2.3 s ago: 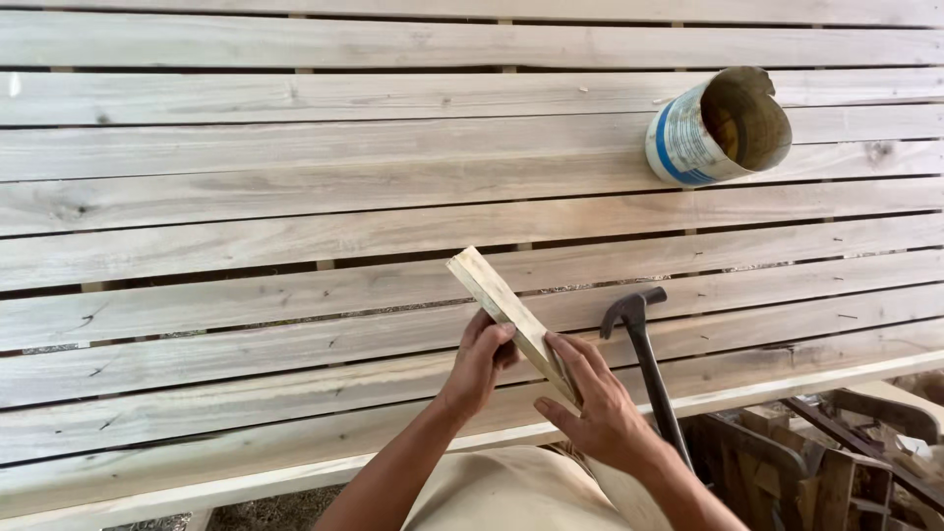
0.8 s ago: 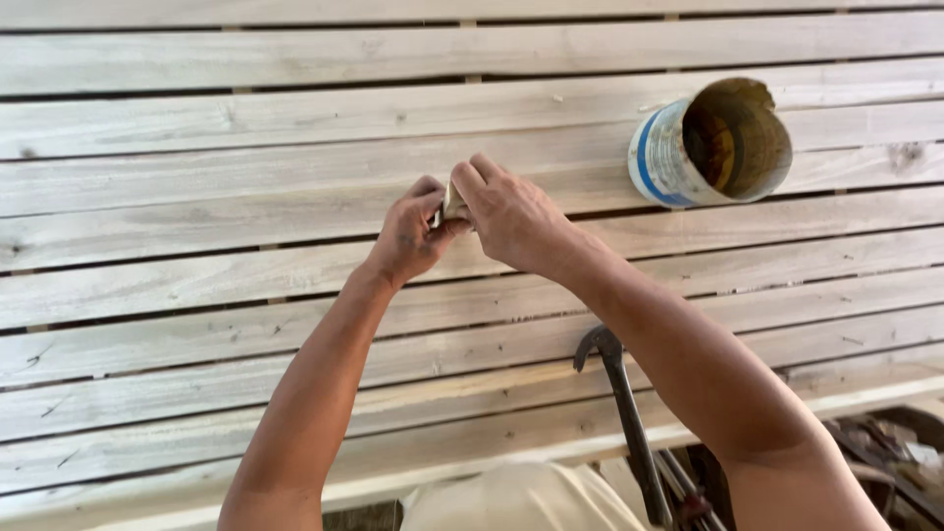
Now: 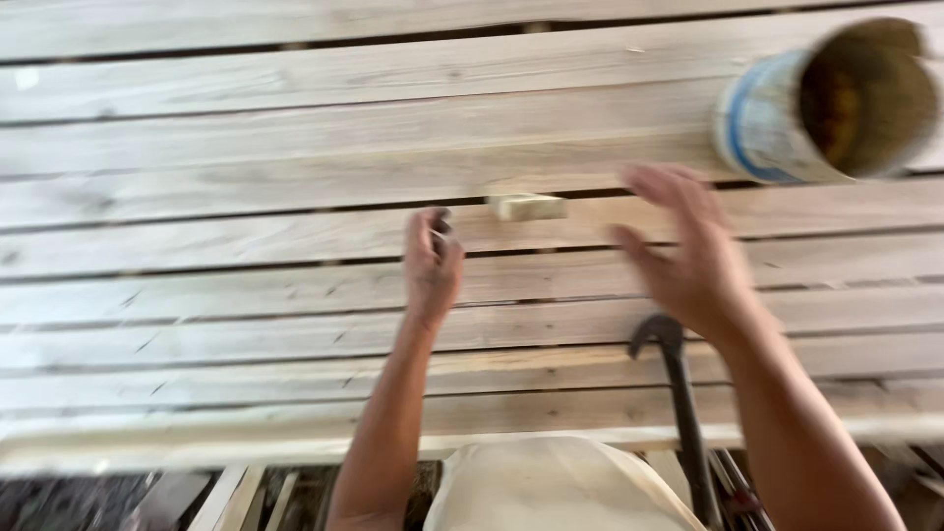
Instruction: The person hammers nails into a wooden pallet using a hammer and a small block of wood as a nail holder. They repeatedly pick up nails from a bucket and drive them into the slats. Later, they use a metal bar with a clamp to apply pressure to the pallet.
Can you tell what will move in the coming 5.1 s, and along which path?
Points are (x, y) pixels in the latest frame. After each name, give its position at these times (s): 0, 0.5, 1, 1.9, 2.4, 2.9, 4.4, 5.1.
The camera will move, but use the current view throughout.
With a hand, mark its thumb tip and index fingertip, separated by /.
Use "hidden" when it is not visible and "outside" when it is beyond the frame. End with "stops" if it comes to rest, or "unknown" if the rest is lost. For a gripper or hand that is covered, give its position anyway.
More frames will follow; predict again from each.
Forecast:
black claw hammer: (681, 406) (664, 354) (661, 374) (661, 383) (668, 390) (650, 362) (609, 333) (597, 326)
handful of metal nails: (441, 230) (525, 333) (509, 340) (534, 242) (533, 243) (527, 242) stops
left hand: (453, 244)/(450, 218) (521, 348)/(536, 325) (513, 341)/(517, 331) (536, 246)/(537, 246) (531, 246)/(536, 246) (527, 246)/(537, 239) (527, 231)/(533, 227) (522, 234)/(530, 228)
right hand: (614, 234)/(630, 182) (649, 353)/(680, 344) (642, 372)/(664, 362) (637, 371)/(658, 376) (644, 375)/(662, 381) (626, 343)/(619, 347) (588, 323)/(596, 315) (568, 312)/(579, 298)

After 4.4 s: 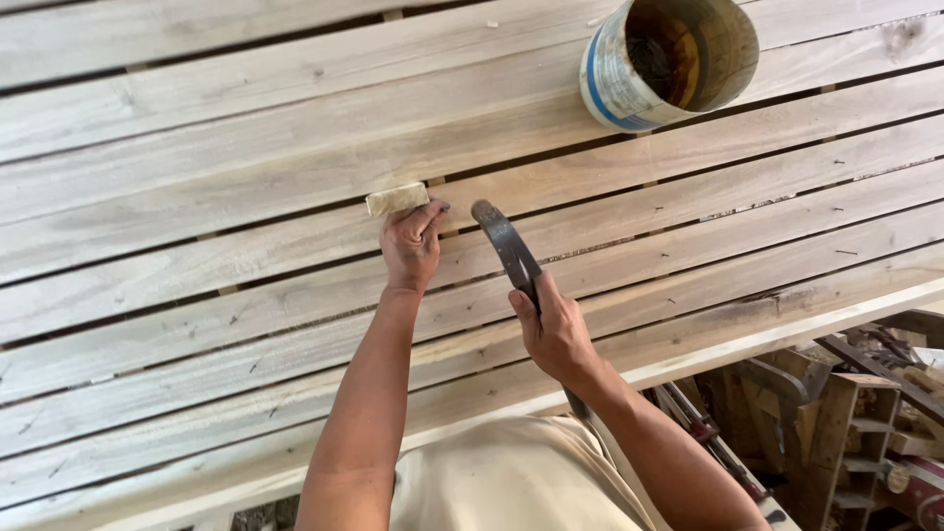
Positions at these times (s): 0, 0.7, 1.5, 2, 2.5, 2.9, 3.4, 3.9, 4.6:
black claw hammer: (534, 295) (518, 290) (639, 334) (625, 339) (622, 343) (625, 354) (628, 353) (622, 329) (570, 292)
handful of metal nails: (438, 214) (436, 214) (400, 240) (667, 119) hidden hidden hidden (591, 297) (518, 313)
left hand: (438, 207)/(443, 201) (435, 210)/(441, 202) (410, 249)/(410, 238) (663, 127)/(672, 117) (600, 79)/(606, 72) (608, 79)/(602, 85) (678, 56)/(674, 49) (596, 295)/(603, 290) (538, 317)/(539, 311)
right hand: (514, 289)/(522, 278) (489, 282)/(497, 266) (615, 331)/(635, 322) (608, 341)/(622, 325) (604, 344)/(620, 338) (606, 350)/(622, 344) (611, 352)/(627, 347) (612, 331)/(624, 328) (571, 307)/(581, 295)

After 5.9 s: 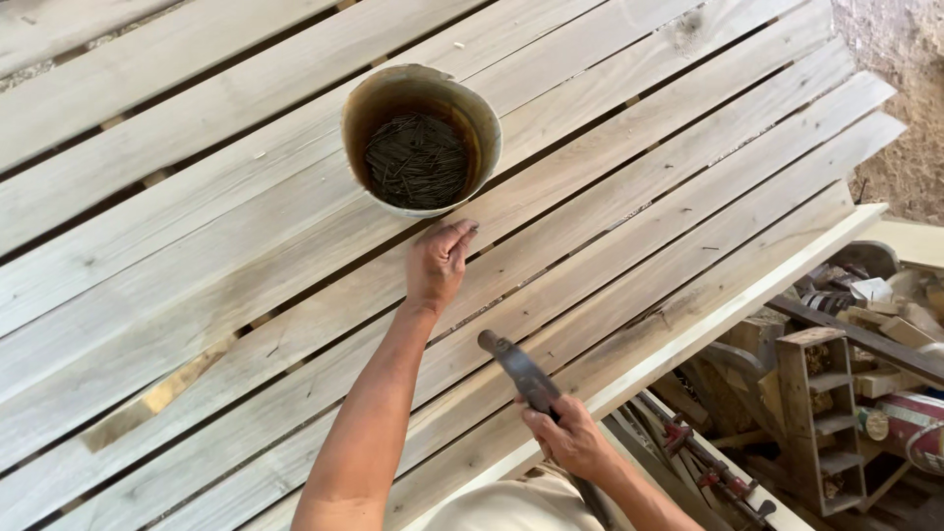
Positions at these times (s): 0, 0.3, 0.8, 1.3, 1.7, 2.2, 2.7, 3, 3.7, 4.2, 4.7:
black claw hammer: (546, 401) (572, 379) (533, 309) (526, 302) (532, 318) (598, 393) (554, 398) (559, 400) (565, 403) (555, 406) (543, 407)
tapered wooden wedge: (159, 394) (159, 394) (159, 394) (159, 394) (159, 394) (159, 394) (103, 417) (82, 455) (258, 301) (279, 303) (304, 323)
handful of metal nails: (468, 230) (471, 229) (466, 227) (427, 272) (392, 311) (343, 366) (319, 341) (302, 325) (255, 277) (280, 289) (320, 286)
left hand: (472, 232)/(474, 223) (473, 229)/(477, 221) (476, 227)/(476, 219) (473, 231)/(473, 222) (469, 231)/(470, 217) (344, 374)/(342, 368) (145, 392)/(75, 408) (58, 460)/(1, 475) (282, 285)/(229, 292) (303, 286)/(259, 297) (343, 291)/(309, 298)
right hand: (529, 406)/(521, 400) (562, 359)/(543, 356) (517, 312)/(530, 291) (511, 304)/(526, 293) (515, 298)/(530, 283) (575, 391)/(582, 381) (541, 406)/(557, 383) (543, 404)/(558, 384) (546, 405)/(562, 385) (544, 415)/(558, 390) (514, 410)/(526, 380)

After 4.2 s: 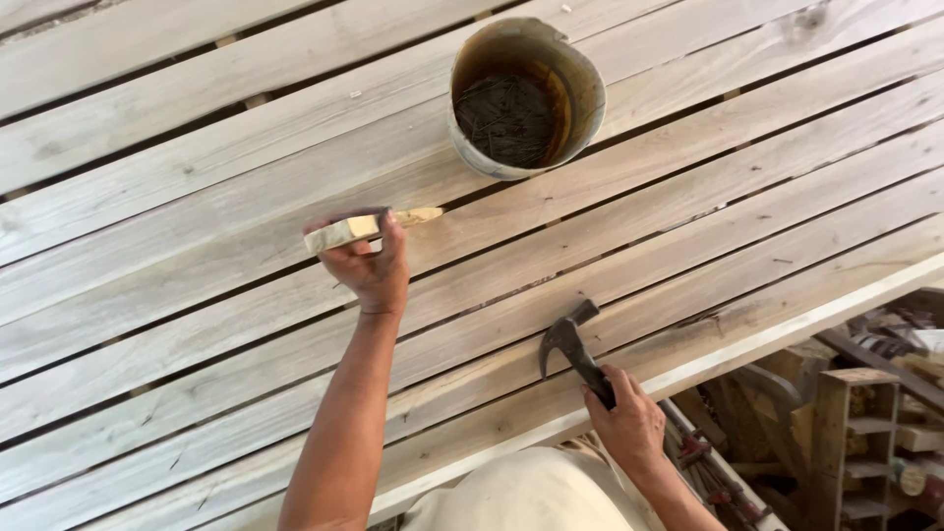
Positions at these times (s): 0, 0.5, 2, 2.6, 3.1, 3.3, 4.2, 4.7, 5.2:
black claw hammer: (599, 386) (594, 381) (615, 321) (596, 288) (613, 299) (612, 283) (619, 347) (598, 280) (631, 360)
tapered wooden wedge: (372, 226) (384, 252) (395, 246) (396, 248) (396, 266) (393, 252) (413, 240) (403, 238) (347, 219)
handful of metal nails: (372, 214) (403, 222) (414, 211) (414, 216) (413, 236) (410, 221) (431, 212) (423, 210) (386, 198)
left hand: (392, 216)/(353, 218) (423, 231)/(391, 231) (442, 220)/(416, 223) (443, 221)/(418, 224) (446, 223)/(422, 226) (439, 222)/(417, 226) (454, 217)/(432, 216) (448, 218)/(426, 219) (390, 200)/(372, 197)
right hand: (587, 392)/(604, 372) (563, 379)/(580, 352) (600, 326)/(595, 319) (585, 284)/(600, 280) (595, 289)/(607, 278) (592, 285)/(600, 281) (602, 348)/(608, 330) (593, 279)/(608, 272) (608, 358)/(608, 353)

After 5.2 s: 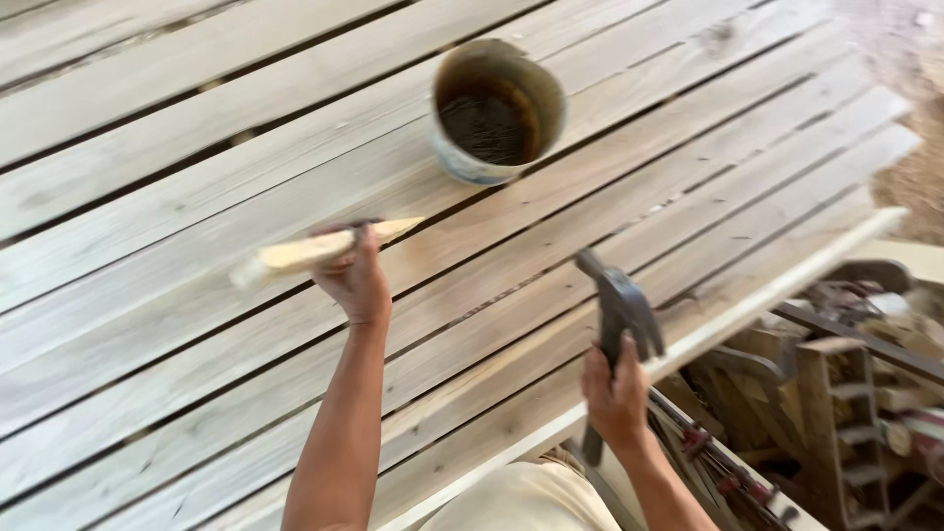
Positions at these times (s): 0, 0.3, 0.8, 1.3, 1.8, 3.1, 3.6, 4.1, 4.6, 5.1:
black claw hammer: (612, 347) (556, 379) (458, 390) (450, 386) (406, 365) (411, 342) (437, 366) (437, 415) (457, 421) (474, 415)
tapered wooden wedge: (325, 248) (107, 362) (120, 384) (200, 351) (216, 359) (216, 341) (121, 435) (273, 520) outside (269, 499)
handful of metal nails: (358, 226) (152, 323) (146, 347) (207, 328) (226, 329) (222, 316) hidden hidden hidden hidden
left hand: (362, 227)/(344, 226) (161, 325)/(136, 325) (176, 347)/(145, 359) (243, 321)/(219, 330) (253, 320)/(229, 327) (257, 311)/(236, 322) (160, 410)/(114, 417) outside/(264, 503) outside/(248, 513) outside/(267, 486)
right hand: (591, 349)/(590, 345) (549, 377)/(548, 376) (462, 393)/(461, 377) (460, 390)/(457, 381) (420, 366)/(417, 333) (414, 346)/(419, 322) (436, 356)/(442, 337) (455, 411)/(465, 384) (463, 416)/(477, 400) (469, 408)/(479, 395)

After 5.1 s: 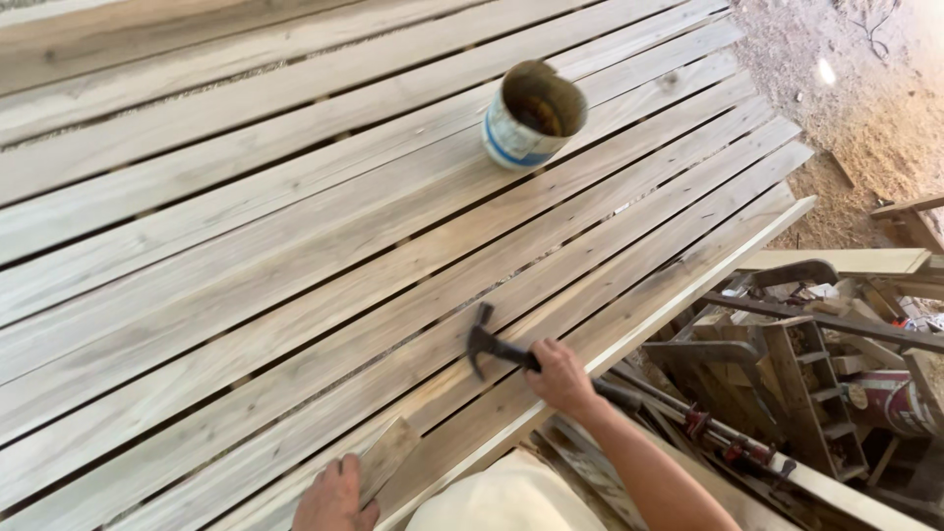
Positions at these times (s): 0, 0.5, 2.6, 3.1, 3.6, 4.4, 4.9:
black claw hammer: (538, 364) (608, 330) (465, 431) (465, 431) (465, 431) (465, 431) (540, 386)
tapered wooden wedge: (354, 479) (439, 425) (361, 507) stops
handful of metal nails: hidden hidden hidden hidden hidden (386, 474) (304, 465)
left hand: (374, 511)/(352, 467) (403, 488)/(380, 446) (425, 477)/(387, 457) (428, 474)/(389, 455) (423, 465)/(399, 450) (393, 475)/(391, 465) (319, 453)/(318, 444)
right hand: (527, 373)/(534, 362) (524, 394)/(533, 378) unknown

